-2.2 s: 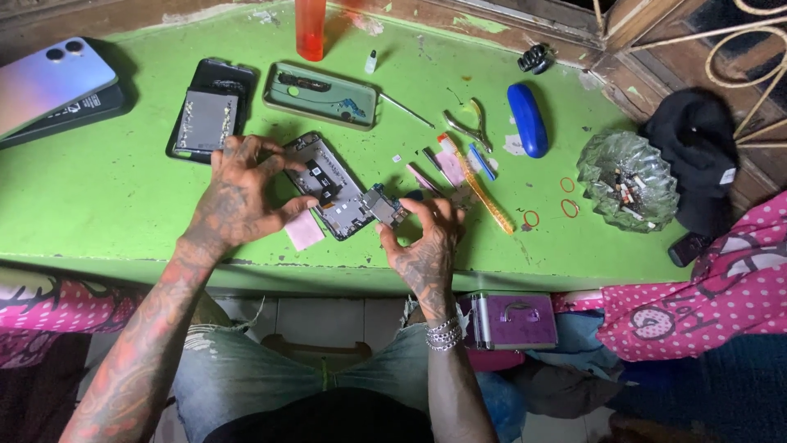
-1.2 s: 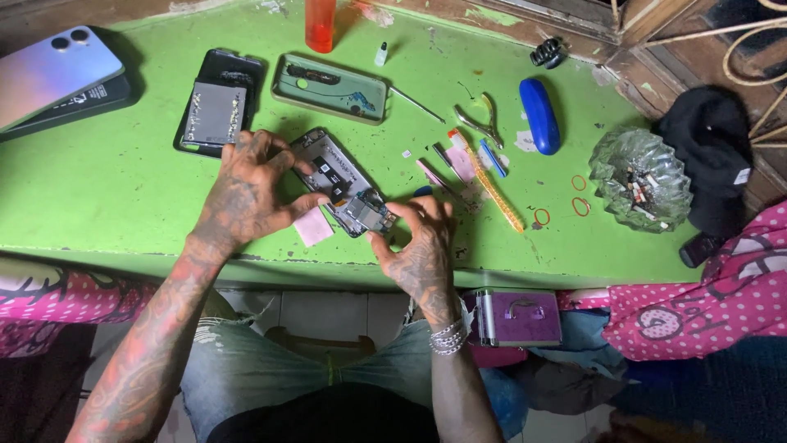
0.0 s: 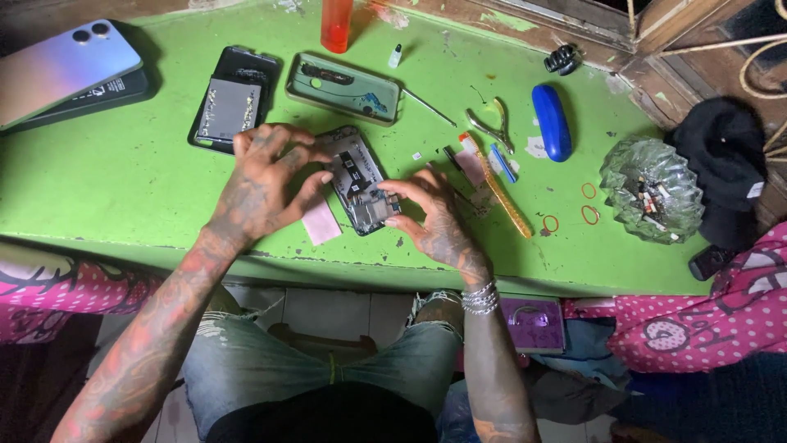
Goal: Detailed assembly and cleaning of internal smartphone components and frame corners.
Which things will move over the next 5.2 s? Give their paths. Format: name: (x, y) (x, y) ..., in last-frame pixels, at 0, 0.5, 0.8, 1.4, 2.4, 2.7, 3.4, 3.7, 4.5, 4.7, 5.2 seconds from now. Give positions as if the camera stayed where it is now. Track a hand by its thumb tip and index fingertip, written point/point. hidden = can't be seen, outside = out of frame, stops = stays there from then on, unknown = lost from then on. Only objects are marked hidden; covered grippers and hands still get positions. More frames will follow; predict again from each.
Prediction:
small blue circuit board with metal shields: (375, 207) (380, 186) (382, 183) (375, 191) (374, 205) (374, 207) (374, 205) (376, 198) (380, 195) (382, 190) (413, 186)
left hand: (328, 177)/(322, 167) (358, 195)/(355, 185) (364, 178)/(370, 176) (364, 170)/(368, 170) (366, 176)/(376, 178) (369, 176)/(379, 179) (373, 176)/(379, 178) (362, 178)/(365, 176) (361, 177)/(362, 176) (358, 174)/(364, 171) (335, 177)/(351, 160)
right hand: (387, 221)/(379, 185) (382, 206)/(402, 169) (378, 202)/(405, 169) (365, 222)/(401, 177) (358, 232)/(399, 169) (363, 231)/(400, 170) (357, 233)/(397, 174) (355, 235)/(407, 176) (372, 219)/(404, 195) (374, 214)/(404, 189) (409, 209)/(436, 190)

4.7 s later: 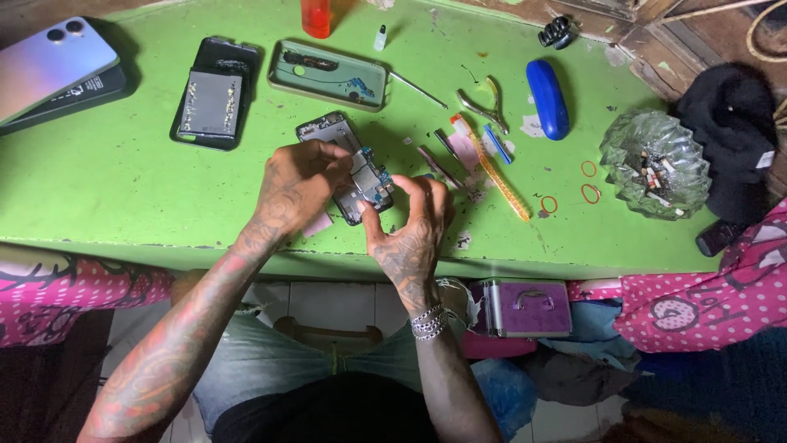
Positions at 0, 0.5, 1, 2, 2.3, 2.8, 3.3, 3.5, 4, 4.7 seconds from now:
small blue circuit board with metal shields: (370, 178) (403, 173) (382, 203) (370, 203) (368, 202) (367, 201) (367, 201) (366, 201) (379, 177) (376, 174)
left hand: (345, 164)/(351, 160) (320, 167)/(336, 149) (327, 196)/(337, 172) (331, 213)/(338, 180) (327, 215)/(338, 182) (326, 217)/(339, 181) (334, 220)/(343, 180) (336, 220)/(341, 181) (350, 204)/(341, 175) (364, 160)/(367, 158)
right hand: (364, 204)/(393, 177) (401, 198)/(427, 177) (386, 231)/(406, 208) (385, 215)/(383, 180) (390, 211)/(379, 179) (392, 210)/(372, 177) (391, 211)/(370, 180) (392, 209)/(371, 180) (397, 195)/(397, 154) (374, 201)/(405, 165)

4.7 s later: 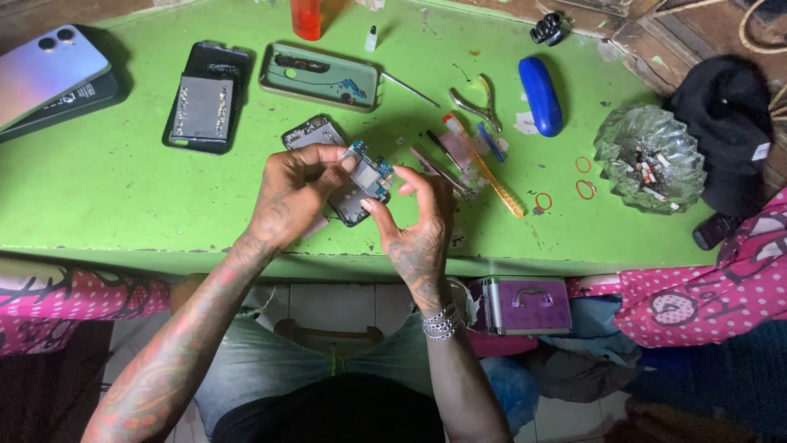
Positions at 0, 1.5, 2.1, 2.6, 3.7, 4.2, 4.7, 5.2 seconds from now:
small blue circuit board with metal shields: (368, 174) (369, 193) (366, 202) stops
left hand: (356, 160)/(358, 158) (354, 209)/(359, 209) (329, 164)/(321, 153) (317, 176)/(311, 163) (345, 237)/(345, 204) (356, 232)/(356, 203) stops
right hand: (367, 201)/(397, 164) (347, 218)/(392, 151) (348, 225)/(389, 167) (344, 219)/(384, 165) (359, 225)/(392, 181) (386, 212)/(376, 207) (382, 209)/(373, 207) (384, 211)/(387, 184)

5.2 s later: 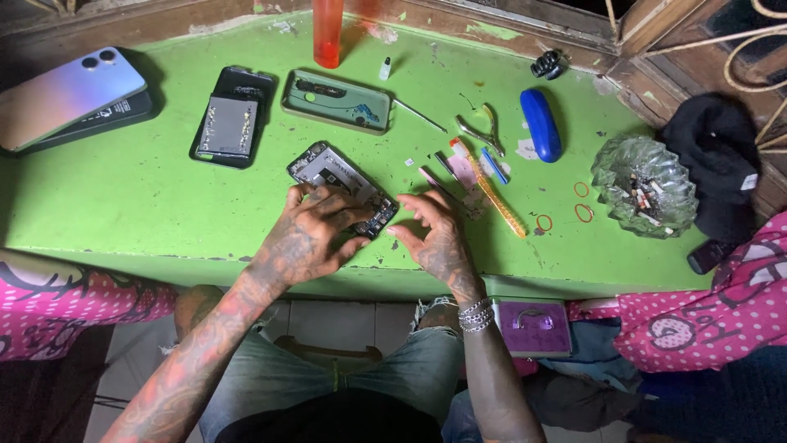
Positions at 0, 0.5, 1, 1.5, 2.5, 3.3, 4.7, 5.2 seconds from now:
small blue circuit board with metal shields: (374, 218) (376, 216) (372, 214) (370, 213) (377, 209) (373, 210) (377, 185) (355, 177)
left hand: (366, 242)/(368, 218) (366, 241)/(366, 222) (357, 239)/(352, 217) (355, 243)/(358, 208) (366, 217)/(357, 207) (371, 215)/(364, 208) (376, 190)/(367, 176) (358, 182)/(344, 163)
right hand: (392, 226)/(396, 200) (380, 240)/(381, 188) (389, 227)/(370, 200) (390, 227)/(369, 196) (391, 202)/(388, 184) (379, 198)/(388, 190) (410, 190)/(405, 177) (390, 188)/(391, 174)

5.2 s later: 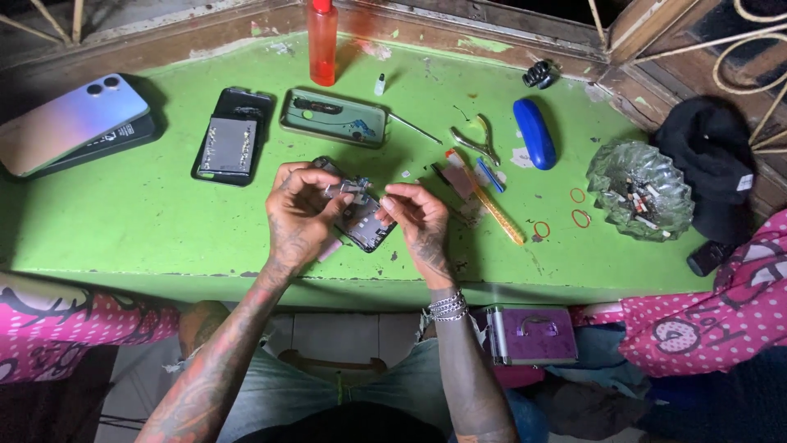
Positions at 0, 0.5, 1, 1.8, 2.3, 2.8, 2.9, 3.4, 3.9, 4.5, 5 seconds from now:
left hand: (354, 196)/(340, 178) (355, 200)/(345, 181) (370, 206)/(367, 186) (363, 212)/(368, 187) (364, 212)/(368, 187) (366, 213)/(368, 188) (365, 212)/(369, 187) (368, 213)/(371, 188) (371, 213)/(374, 188) (370, 214)/(371, 193) (370, 218)/(372, 196)
right hand: (386, 200)/(386, 186) (383, 202)/(393, 181) (385, 201)/(399, 181) (375, 204)/(396, 174) (377, 204)/(398, 173) (377, 206)/(396, 174) (375, 206)/(395, 175) (379, 206)/(396, 176) (377, 205)/(391, 179) (375, 212)/(375, 202) (378, 213)/(378, 204)

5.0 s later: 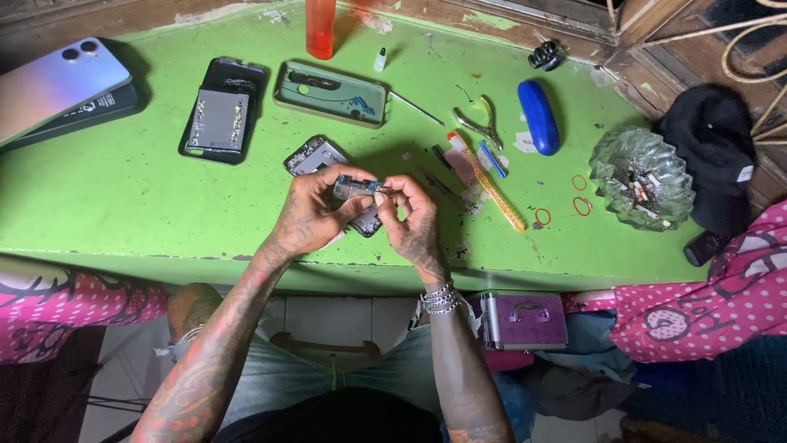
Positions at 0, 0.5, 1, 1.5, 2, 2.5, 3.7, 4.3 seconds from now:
small blue circuit board with metal shields: (357, 188) (359, 191) (360, 193) (356, 185) (352, 177) (360, 178) (379, 181) (372, 183)
left hand: (372, 202)/(375, 180) (370, 205)/(374, 183) (373, 206)/(376, 181) (370, 198)/(373, 171) (355, 186)/(360, 156) (356, 182)/(360, 152) (366, 192)/(362, 169) (361, 180)/(355, 151)
right hand: (379, 197)/(380, 188) (380, 199)/(380, 191) (383, 200)/(382, 193) (377, 196)/(376, 186) (391, 192)/(396, 164) (381, 193)/(388, 179) (407, 184)/(407, 176) (392, 196)/(396, 189)

